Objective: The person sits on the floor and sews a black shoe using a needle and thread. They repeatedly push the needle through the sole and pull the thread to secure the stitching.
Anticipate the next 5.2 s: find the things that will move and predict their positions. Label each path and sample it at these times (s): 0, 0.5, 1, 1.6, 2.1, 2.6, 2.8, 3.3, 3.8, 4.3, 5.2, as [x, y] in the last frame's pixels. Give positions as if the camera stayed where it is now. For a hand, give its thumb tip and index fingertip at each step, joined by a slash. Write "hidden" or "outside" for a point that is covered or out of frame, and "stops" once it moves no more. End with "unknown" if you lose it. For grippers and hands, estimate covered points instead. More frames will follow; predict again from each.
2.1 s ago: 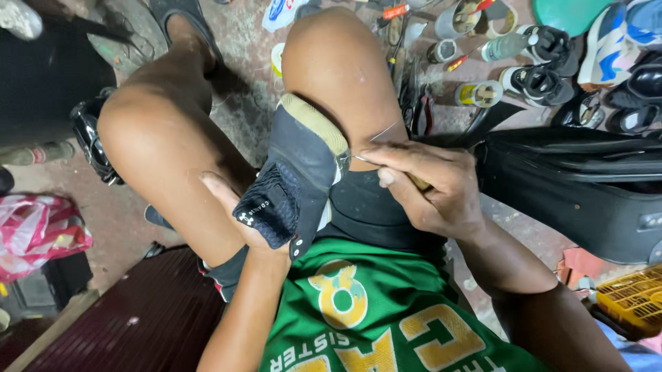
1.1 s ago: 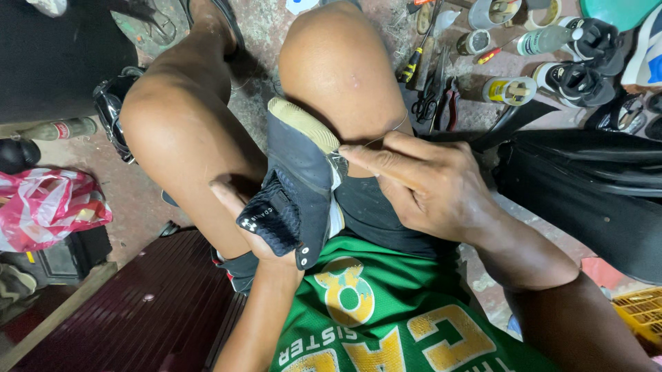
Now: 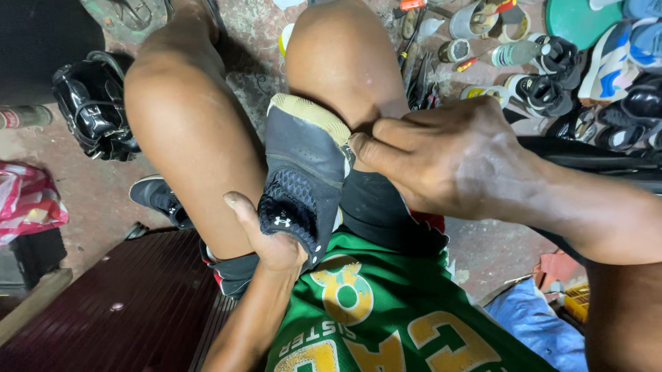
black sneaker with tan sole: [304, 178] [305, 173] [323, 152] [329, 150] [337, 143] [344, 152] [346, 155] [339, 163] [307, 162] [302, 138] [295, 133]
wooden-handled sewing awl: [357, 152] [348, 158] [448, 170] [448, 170] [448, 170] [448, 170] [448, 170] [448, 170] [425, 170] [432, 142] [412, 115]
white sewing thread: hidden hidden hidden [191, 269] [279, 231] [275, 241] [250, 248] [275, 232] [439, 137] [420, 140] [399, 112]
left hand: [226, 198]/[291, 159] [220, 192]/[293, 154] [256, 257]/[278, 241] [206, 283]/[190, 264] [285, 238]/[277, 234] [300, 226]/[305, 226] [317, 216]/[319, 213] [334, 190]/[340, 176] [301, 169]/[305, 156] [298, 148]/[301, 136] [293, 152]/[290, 134]
right hand: [389, 161]/[366, 145] [355, 164]/[353, 145] [283, 246]/[263, 209] [318, 191]/[312, 169] [323, 192]/[319, 171] [305, 228]/[299, 204] [312, 235]/[300, 213] [308, 247]/[300, 230] [430, 176]/[425, 157] [445, 152]/[441, 140] [436, 130]/[431, 119]

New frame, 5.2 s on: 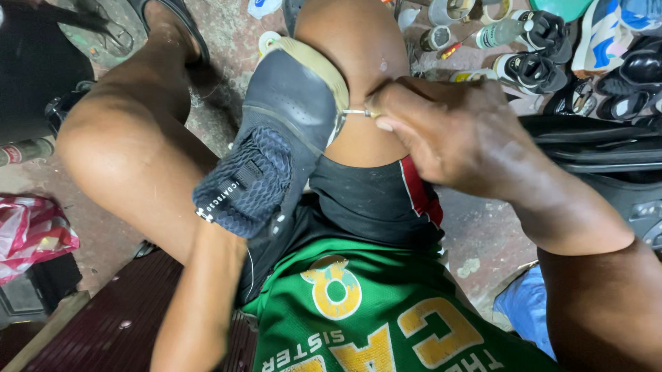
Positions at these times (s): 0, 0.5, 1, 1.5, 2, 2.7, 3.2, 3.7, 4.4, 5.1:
black sneaker with tan sole: [277, 139] [288, 170] [288, 172] [282, 175] [267, 104] [299, 198] [250, 109] [250, 109] [250, 109] [275, 178]
wooden-handled sewing awl: [366, 113] hidden hidden hidden [395, 110] [343, 125] [322, 126] hidden hidden [337, 117]
white sewing thread: [352, 112] [352, 110] [353, 108] [355, 110] [351, 121] [314, 124] [315, 127] [347, 100] [324, 136] [322, 116]
left hand: [272, 159]/[269, 142] [297, 200]/[286, 179] [290, 199]/[286, 184] [218, 255]/[228, 237] [350, 148]/[340, 122] [295, 128]/[281, 78] [352, 148]/[302, 35] [351, 162]/[283, 35] [339, 156]/[282, 43] [246, 265]/[242, 289]
right hand: [392, 125]/[386, 115] [354, 145]/[344, 127] [353, 127]/[397, 94] [389, 96]/[452, 83] [365, 115]/[420, 109] [354, 147]/[357, 120] [333, 132]/[343, 118] [600, 5]/outside [379, 134]/[366, 109] [298, 145]/[294, 83]

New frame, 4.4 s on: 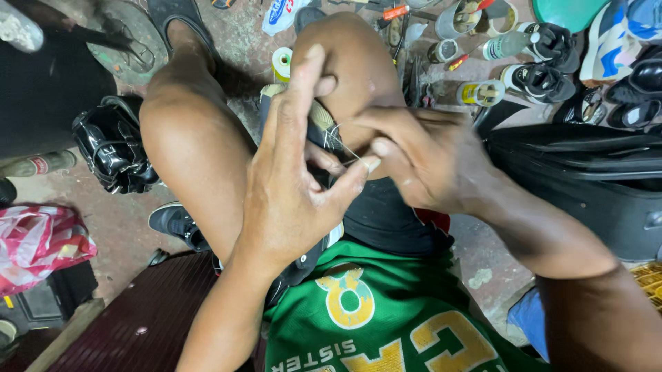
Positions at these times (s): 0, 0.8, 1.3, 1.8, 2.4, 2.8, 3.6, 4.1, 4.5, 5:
black sneaker with tan sole: [321, 129] [282, 198] [276, 202] [276, 198] [265, 198] [266, 196] [278, 184] [280, 177] [290, 179] [291, 182]
wooden-handled sewing awl: hidden [353, 127] [347, 133] [353, 127] [340, 144] [339, 139] [338, 142] [332, 138] [358, 142] [345, 137]
white sewing thread: [341, 145] [338, 126] [330, 112] [327, 111] [315, 117] [327, 119] [331, 170] [323, 169] [322, 146] [347, 157]
left hand: [357, 163]/[308, 60] [262, 270]/[258, 294] [249, 312]/[248, 335] [283, 266]/[272, 246] [279, 245]/[264, 271] [249, 285]/[247, 313] [283, 230]/[291, 220] [290, 231]/[292, 220] [282, 228]/[288, 218] [283, 229]/[280, 223]
right hand: [392, 143]/[381, 119] [315, 153]/[314, 95] [309, 153]/[310, 108] [313, 151]/[314, 111] [302, 174]/[301, 109] [298, 167]/[303, 107] [297, 167]/[298, 107] [290, 166]/[290, 100] [325, 181]/[314, 83] [312, 152]/[328, 133]

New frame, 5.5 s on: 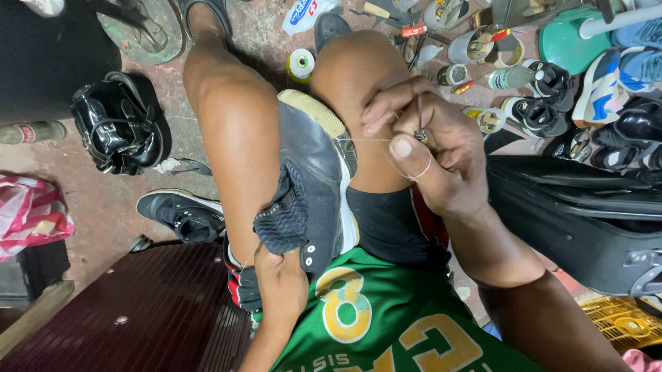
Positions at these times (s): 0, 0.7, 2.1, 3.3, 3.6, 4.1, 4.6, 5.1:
black sneaker with tan sole: [312, 184] [303, 192] [296, 192] [357, 204] [358, 221] [350, 209] [333, 188] [343, 207]
wooden-handled sewing awl: [421, 134] hidden hidden [349, 248] [338, 260] [343, 258] [468, 210] [368, 129]
white sewing thread: [381, 139] [346, 85] [419, 74] [448, 154] [291, 293] [431, 150] stops
left hand: [294, 236]/[304, 225] [297, 249]/[292, 261] [224, 231]/[270, 185] [274, 310]/[286, 295] [253, 325]/[216, 299] [297, 323]/[315, 252] [243, 188]/[319, 158] [234, 190]/[330, 160]
right hand: [398, 142]/[402, 149] [295, 141]/[318, 152] [541, 5]/[542, 25] [346, 260]/[335, 232] [334, 270]/[322, 233] [338, 267]/[327, 232] [419, 213]/[420, 177] [383, 144]/[363, 140]

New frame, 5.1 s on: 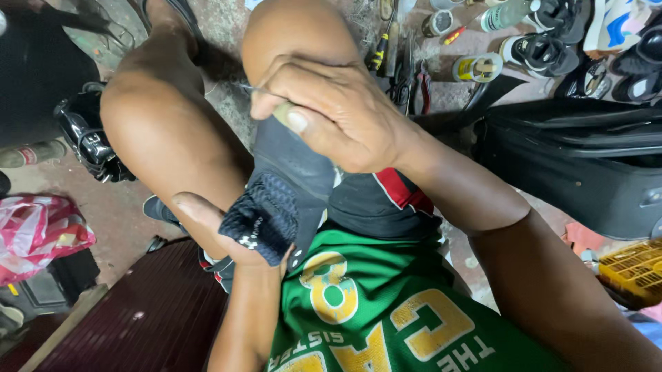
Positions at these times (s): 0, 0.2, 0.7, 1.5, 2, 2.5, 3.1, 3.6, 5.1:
black sneaker with tan sole: [288, 186] [280, 176] [274, 182] [273, 182] [283, 183] [288, 178] [292, 175] [287, 172] [288, 185]
wooden-handled sewing awl: [271, 99] [297, 121] [345, 160] [344, 165] [333, 157] [334, 149] [340, 152] hidden [378, 138]
left hand: [184, 183]/[283, 138] [183, 176]/[285, 131] [176, 180]/[280, 130] [168, 198]/[250, 143] [181, 214]/[268, 152] [201, 207]/[281, 156] [226, 206]/[275, 162] [223, 199]/[275, 160] [262, 303]/[232, 228]
right hand: [288, 113]/[273, 112] [292, 74]/[263, 70] [360, 161]/[342, 149] [359, 166]/[324, 146] [367, 176]/[333, 154] [362, 167]/[338, 152] [356, 165]/[341, 156] [327, 155]/[335, 149] [329, 175]/[315, 144]

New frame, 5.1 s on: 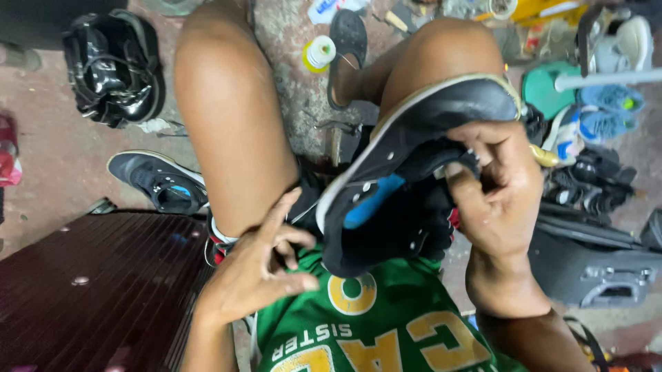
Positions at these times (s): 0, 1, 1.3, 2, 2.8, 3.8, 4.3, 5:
black sneaker with tan sole: [409, 165] [378, 156] [355, 134] [344, 126] [385, 93] [346, 143] [341, 137] [336, 131]
wooden-handled sewing awl: [544, 157] [544, 157] [544, 157] [544, 157] [544, 157] [544, 157] [496, 120] [517, 110]
white sewing thread: hidden [304, 157] [226, 163] [227, 151] hidden [469, 113] [479, 119] [555, 84]
left hand: [313, 280]/[297, 197] [278, 178]/[273, 138] [208, 202]/[207, 213] [186, 213]/[196, 192] [303, 188]/[309, 192] [336, 161]/[334, 158] [334, 149]/[332, 146] [331, 137]/[332, 134]
right hand: [456, 166]/[463, 135] [419, 154]/[426, 121] [395, 141]/[404, 108] [372, 140]/[364, 106] [348, 151]/[335, 106] [407, 180]/[411, 106] [487, 137]/[481, 124] [504, 132]/[496, 110]

